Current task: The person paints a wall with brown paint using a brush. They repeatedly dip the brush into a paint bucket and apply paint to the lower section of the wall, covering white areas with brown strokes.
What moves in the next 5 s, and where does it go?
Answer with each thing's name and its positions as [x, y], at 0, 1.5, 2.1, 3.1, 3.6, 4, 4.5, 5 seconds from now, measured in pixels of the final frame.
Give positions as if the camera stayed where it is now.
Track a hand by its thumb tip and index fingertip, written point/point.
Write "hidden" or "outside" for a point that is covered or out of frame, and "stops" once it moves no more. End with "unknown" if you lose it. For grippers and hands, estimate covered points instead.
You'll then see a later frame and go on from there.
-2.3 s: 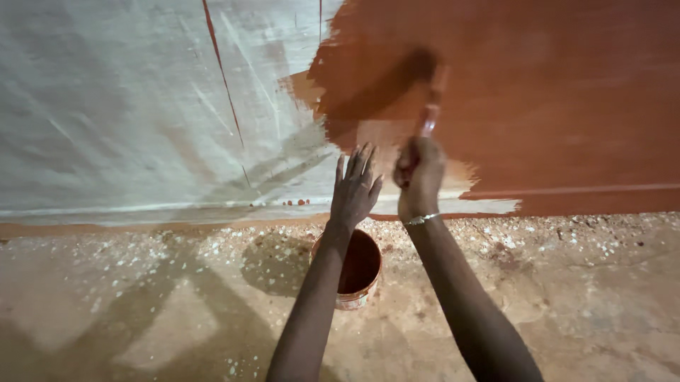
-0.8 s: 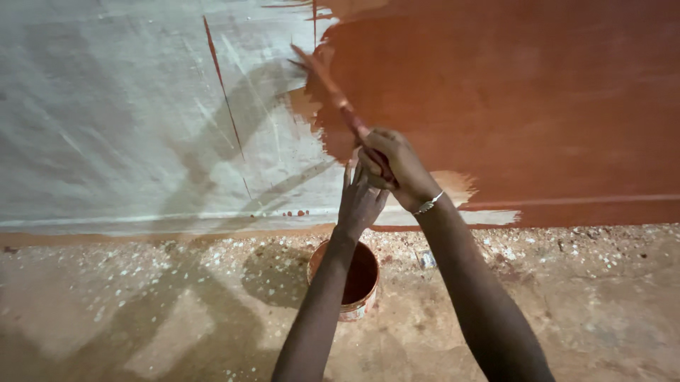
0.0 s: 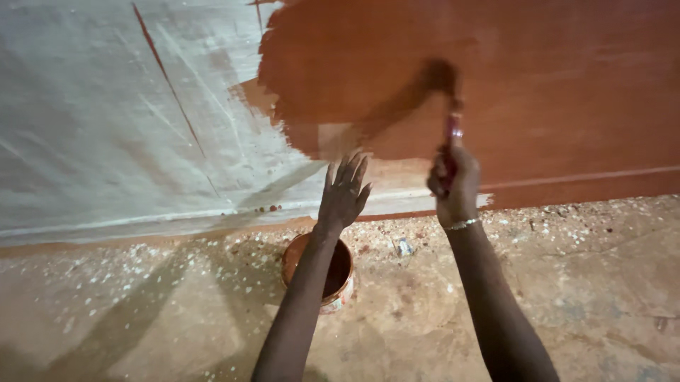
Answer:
paintbrush with red handle: [454, 125] [325, 158] [383, 145] [541, 146] [473, 155] [420, 174] [481, 165] [529, 160]
left hand: [371, 186]/[364, 157] [334, 198]/[331, 174] [380, 186]/[379, 160] [420, 189]/[415, 165] [416, 198]/[415, 176] [413, 204]/[412, 184] [424, 203]/[425, 179] [417, 204]/[417, 178]
right hand: [449, 144]/[438, 151] [335, 189]/[330, 192] [391, 175]/[382, 184] [536, 160]/[520, 164] [477, 175]/[465, 183] [441, 192]/[435, 203] [482, 187]/[475, 195] [515, 179]/[503, 186]

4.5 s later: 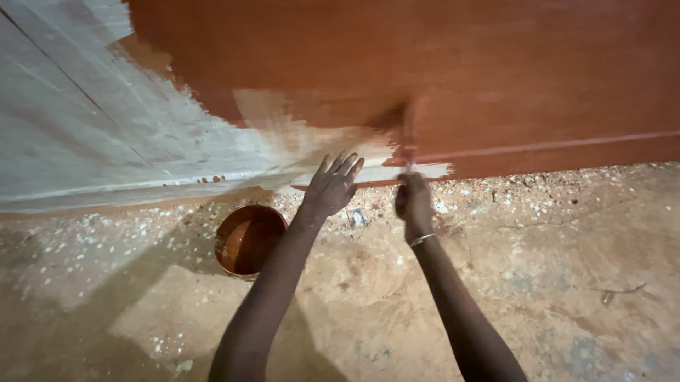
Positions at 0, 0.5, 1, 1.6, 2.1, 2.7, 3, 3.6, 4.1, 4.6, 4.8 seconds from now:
paintbrush with red handle: [408, 149] [455, 147] [364, 144] [353, 133] [308, 153] [365, 149] [486, 129] [517, 116] [439, 95] [252, 102] [364, 68]
left hand: [357, 186]/[360, 160] [351, 186]/[353, 158] [334, 187]/[337, 160] [327, 181]/[327, 154] [338, 186]/[339, 167] [341, 185]/[344, 162] [359, 178]/[361, 153] [369, 175]/[371, 151] [376, 162]/[377, 134] [341, 167]/[341, 139] [321, 173]/[320, 143]
right hand: [408, 173]/[399, 181] [439, 166]/[427, 174] [363, 169]/[354, 174] [358, 158]/[347, 162] [337, 177]/[328, 184] [382, 174]/[375, 182] [482, 151]/[468, 155] [502, 138]/[483, 144] [439, 124]/[428, 134] [293, 129]/[284, 143] [366, 101]/[350, 114]

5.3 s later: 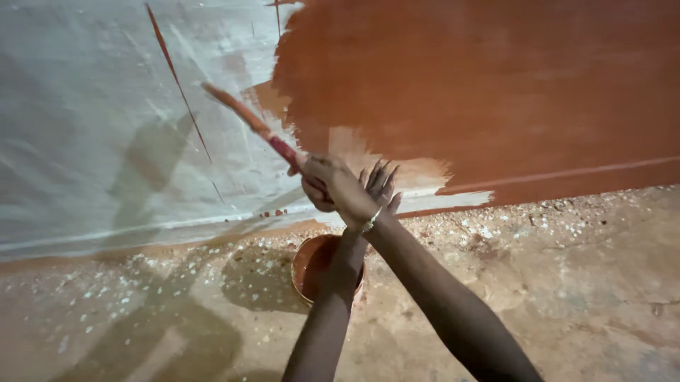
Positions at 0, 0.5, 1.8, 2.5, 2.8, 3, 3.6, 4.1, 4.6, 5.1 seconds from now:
paintbrush with red handle: [270, 138] [362, 107] [611, 83] [526, 138] [592, 123] [659, 132] [637, 146] [560, 150] [461, 180] [442, 180]
left hand: [402, 195]/[398, 164] [400, 183]/[395, 153] [448, 173]/[448, 142] [464, 190]/[465, 162] [463, 195]/[463, 170] [470, 196]/[474, 172] [489, 195]/[496, 163] [465, 203]/[472, 176] [445, 211]/[448, 188] [431, 210]/[433, 188]
right hand: [312, 158]/[304, 174] [370, 147]/[364, 159] [594, 99]/[580, 116] [538, 157]/[517, 169] [599, 142]/[591, 149] [649, 143]/[634, 154] [624, 162]/[606, 171] [563, 170]/[552, 176] [489, 200]/[487, 209] [465, 202]/[459, 208]

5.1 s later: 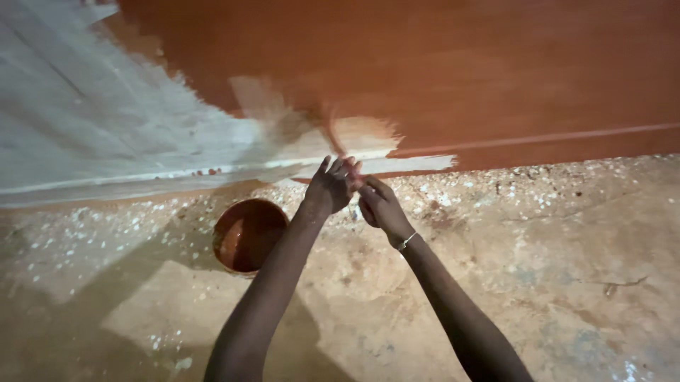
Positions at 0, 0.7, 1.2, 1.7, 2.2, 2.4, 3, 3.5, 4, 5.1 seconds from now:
paintbrush with red handle: [342, 157] [300, 150] [307, 157] [358, 147] [390, 140] [299, 143] [414, 132] [519, 142] [536, 119] [407, 156]
left hand: [354, 185]/[358, 161] [314, 186]/[318, 160] [300, 193]/[304, 168] [298, 189]/[302, 162] [297, 186]/[301, 160] [310, 183]/[312, 159] [348, 186]/[354, 161] [367, 186]/[375, 159] [403, 180]/[412, 152] [400, 195]/[411, 170]
right hand: [364, 184]/[359, 190] [322, 178]/[319, 189] [319, 180]/[313, 189] [345, 167]/[336, 177] [379, 157]/[368, 163] [320, 171]/[314, 182] [416, 157]/[408, 168] [511, 158]/[496, 166] [538, 143]/[523, 149] [428, 183]/[422, 192]

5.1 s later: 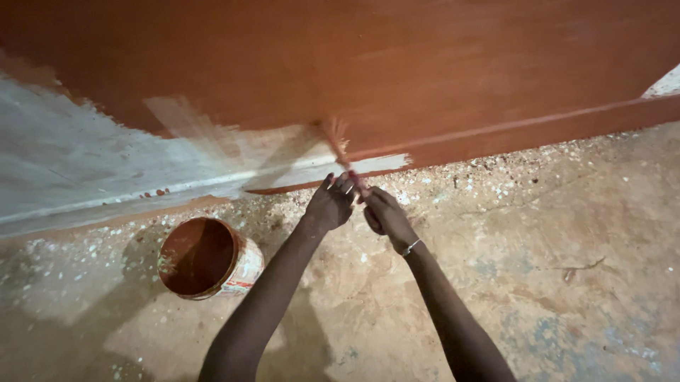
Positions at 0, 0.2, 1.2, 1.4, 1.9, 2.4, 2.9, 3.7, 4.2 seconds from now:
paintbrush with red handle: [346, 167] [404, 154] [544, 129] [455, 126] [512, 106] [542, 91] [361, 88] [464, 48] [192, 69]
left hand: [351, 203]/[360, 177] [345, 199]/[353, 177] [371, 193]/[380, 165] [384, 178]/[392, 148] [406, 160]/[411, 124] [391, 159]/[395, 123] [385, 140]/[389, 103] [353, 139]/[352, 100] [327, 146]/[317, 116]
right hand: [368, 192]/[365, 201] [412, 177]/[404, 185] [538, 150]/[520, 151] [480, 158]/[464, 165] [506, 135]/[489, 141] [532, 123]/[511, 124] [403, 129]/[389, 140] [465, 83]/[443, 90] [250, 104]/[243, 130]

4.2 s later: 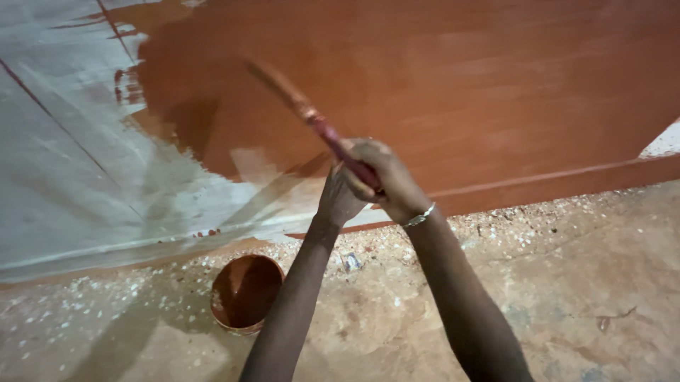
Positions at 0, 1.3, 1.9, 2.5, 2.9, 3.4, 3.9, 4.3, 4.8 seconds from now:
paintbrush with red handle: [312, 118] [368, 189] [246, 272] [246, 275] [253, 280] [255, 279] [255, 264] [241, 264] [233, 272]
left hand: [382, 183]/[373, 158] [251, 202]/[251, 198] [221, 238]/[225, 255] [225, 226]/[220, 239] [223, 225]/[222, 241] [224, 223]/[222, 237] [222, 222]/[222, 241] stops
right hand: [353, 144]/[344, 165] [366, 227]/[364, 230] [254, 272]/[261, 266] [249, 275]/[250, 277] [255, 277]/[261, 273] [251, 280]/[261, 272] [262, 271]/[265, 262] [242, 267]/[253, 256] [231, 274]/[238, 261]

